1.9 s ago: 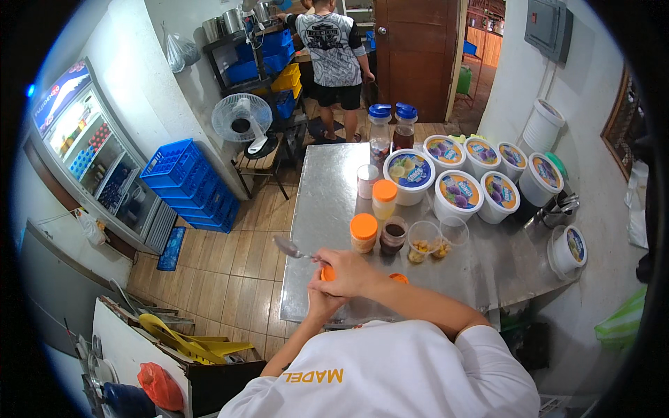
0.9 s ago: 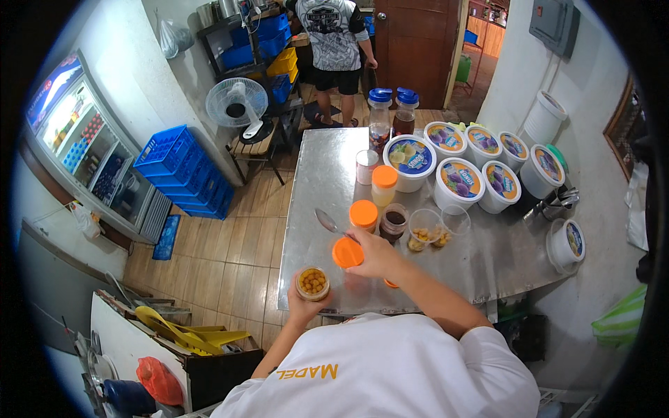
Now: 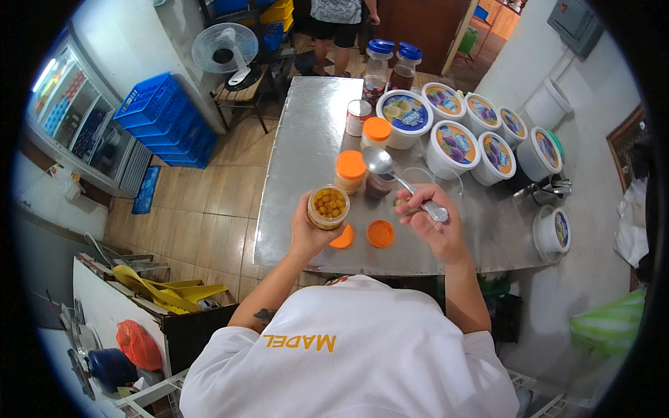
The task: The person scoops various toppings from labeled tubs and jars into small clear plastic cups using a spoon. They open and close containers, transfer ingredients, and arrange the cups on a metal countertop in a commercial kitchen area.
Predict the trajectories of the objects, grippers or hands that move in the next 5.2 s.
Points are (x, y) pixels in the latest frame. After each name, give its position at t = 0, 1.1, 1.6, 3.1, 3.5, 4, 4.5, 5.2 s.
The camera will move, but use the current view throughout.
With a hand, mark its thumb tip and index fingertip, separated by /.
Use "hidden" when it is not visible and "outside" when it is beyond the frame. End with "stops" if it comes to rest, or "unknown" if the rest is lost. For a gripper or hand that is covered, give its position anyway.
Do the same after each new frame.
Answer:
metal spoon: (402, 183) (438, 202) (444, 197) (443, 218) (460, 215) (474, 212) (478, 206) (459, 191)
jar of yellow chickpeas: (328, 208) (396, 206) (400, 201) (408, 219) (421, 220) (436, 221) (438, 218) (415, 234)
left hand: (345, 223)/(322, 195) (405, 220)/(389, 188) (409, 215)/(392, 185) (418, 233)/(401, 203) (429, 235)/(414, 203) (444, 236)/(430, 205) (447, 232)/(429, 202) (428, 247)/(409, 218)
right hand: (410, 213)/(410, 204) (463, 194)/(450, 198) (473, 188)/(458, 194) (453, 218)/(448, 219) (484, 205)/(469, 212) (501, 198)/(486, 207) (502, 189)/(487, 200) (468, 187)/(467, 189)

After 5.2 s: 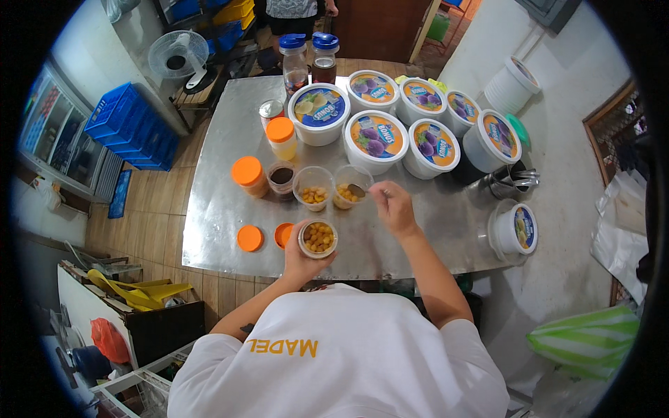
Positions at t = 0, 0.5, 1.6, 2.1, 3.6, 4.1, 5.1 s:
metal spoon: (365, 191) (369, 185) (409, 194) (403, 192) (409, 206) (415, 214) (362, 242)
jar of yellow chickpeas: (318, 239) (237, 215) (227, 190) (227, 190) (225, 191) (225, 187) (254, 149)
orange lid of the chickpea jar: (250, 238) (250, 238) (255, 238) (221, 181) (221, 182) (222, 178) (253, 139)
left hand: (336, 252)/(312, 222) (261, 220)/(233, 205) (267, 250)/(253, 224) (236, 192)/(228, 170) (233, 196)/(212, 176) (229, 195)/(216, 175) (239, 151)/(238, 125)
right hand: (375, 187)/(376, 188) (376, 186)/(376, 187) (429, 205)/(418, 200) (428, 205)/(417, 200) (430, 215)/(418, 210) (434, 217)/(422, 212) (387, 241)/(375, 239)

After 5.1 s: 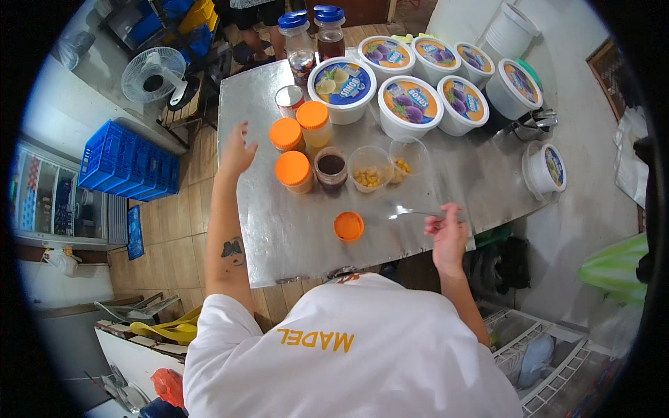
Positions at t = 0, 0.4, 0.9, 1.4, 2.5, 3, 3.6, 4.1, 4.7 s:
metal spoon: (418, 212) (367, 222) (365, 224) (346, 229) hidden hidden (362, 228) (364, 223) (371, 217)
jar of pale jelly: (316, 130) (317, 132) (315, 104) (284, 255) (273, 256) (269, 264) (261, 262) (265, 265) (288, 253)
orange lid of the pale jelly jar: (311, 115) (316, 116) (305, 91) (272, 246) (274, 248) (270, 262) (286, 241) stops
left hand: (260, 152)/(251, 124) (307, 138)/(320, 101) (309, 117)/(307, 72) (291, 257)/(268, 210) (290, 262)/(266, 235) (285, 269)/(262, 243) (281, 272)/(255, 249) (287, 275)/(262, 251) (305, 261)/(277, 234)
right hand: (453, 206)/(439, 207) (393, 216)/(388, 219) (389, 230)/(391, 217) (341, 247)/(336, 225) (285, 271)/(267, 243) (286, 270)/(256, 267) (292, 248)/(284, 226) (390, 227)/(385, 220) (391, 228)/(387, 224)

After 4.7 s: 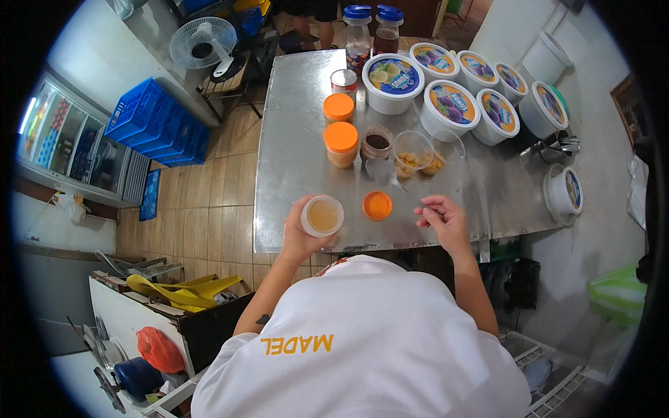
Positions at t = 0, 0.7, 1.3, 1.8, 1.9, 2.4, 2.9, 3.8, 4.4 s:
metal spoon: (409, 194) (347, 212) (375, 193) (404, 170) (407, 161) (422, 148) (429, 153) (445, 177) (464, 170)
jar of pale jelly: (322, 216) (330, 211) (339, 201) (362, 182) (366, 177) (378, 167) (377, 175) (415, 190) (428, 184)
left hand: (336, 229)/(315, 197) (337, 223)/(318, 193) (349, 216)/(326, 184) (373, 199)/(353, 165) (378, 194)/(358, 159) (390, 187)/(368, 151) (391, 194)/(368, 161) (417, 209)/(407, 171) (432, 203)/(421, 167)
right hand: (425, 208)/(421, 204) (353, 214)/(355, 210) (407, 175)/(390, 184) (440, 150)/(424, 160) (443, 141)/(428, 152) (459, 125)/(444, 137) (453, 139)/(446, 144) (474, 157)/(460, 168) (496, 150)/(483, 161)

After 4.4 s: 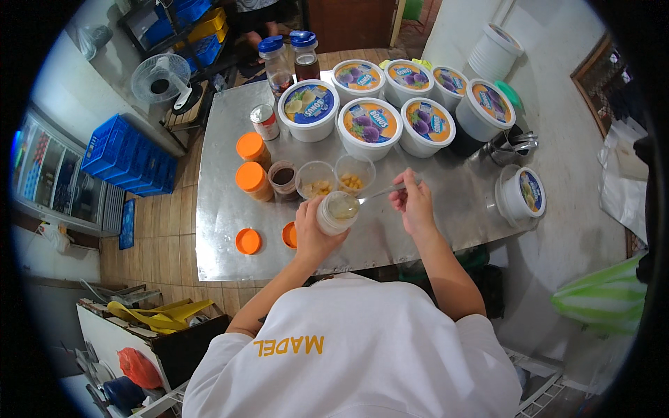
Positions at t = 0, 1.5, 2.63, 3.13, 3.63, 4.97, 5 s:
metal spoon: (375, 193) (359, 166) (206, 234) (274, 245) (238, 261) stops
jar of pale jelly: (338, 212) (281, 235) (217, 217) (213, 220) (200, 244) (214, 252) (214, 252)
orange lid of the pale jelly jar: (248, 241) (248, 241) (248, 241) (248, 241) (245, 243) (204, 249) (209, 249)
left hand: (345, 230)/(327, 197) (307, 241)/(275, 224) (244, 218)/(216, 208) (240, 222)/(214, 211) (230, 245)/(204, 233) (245, 256)/(230, 225) (246, 255)/(228, 225)
right hand: (410, 168)/(397, 182) (385, 174)/(385, 174) (336, 198)/(327, 205) (343, 236)/(348, 232) (264, 255)/(237, 246) (235, 268)/(209, 237) (233, 265)/(215, 232)

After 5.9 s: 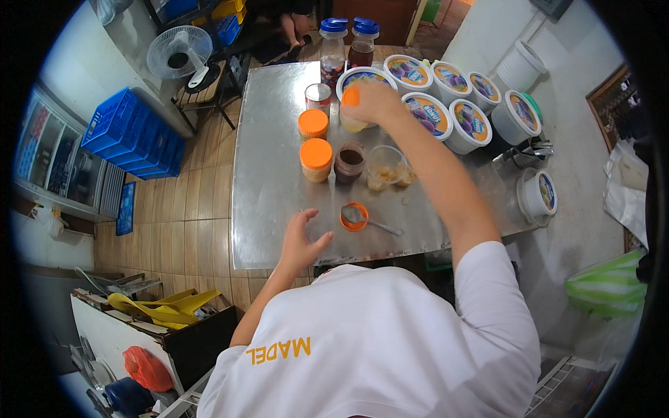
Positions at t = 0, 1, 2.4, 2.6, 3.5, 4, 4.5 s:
metal spoon: (371, 223) (376, 218) (441, 208) (444, 211) (458, 201) (473, 255) (517, 320)
jar of pale jelly: (353, 113) (359, 132) stops
orange lid of the pale jelly jar: (353, 97) (361, 119) stops
jar of dark red beans: (349, 163) (346, 166) (364, 213) (362, 212) (376, 209) (466, 226) (535, 258)
left hand: (329, 235)/(315, 211) (345, 193)/(326, 169) (355, 227)/(336, 195) (357, 227)/(334, 197) (366, 220)/(345, 194) (422, 237)/(411, 184) (467, 254)/(480, 204)
right hand: (343, 109)/(357, 89) (381, 233)/(385, 227) (398, 215)/(394, 209) (400, 217)/(398, 211) (412, 201)/(406, 202) (531, 283)/(528, 261) (579, 335)/(588, 306)

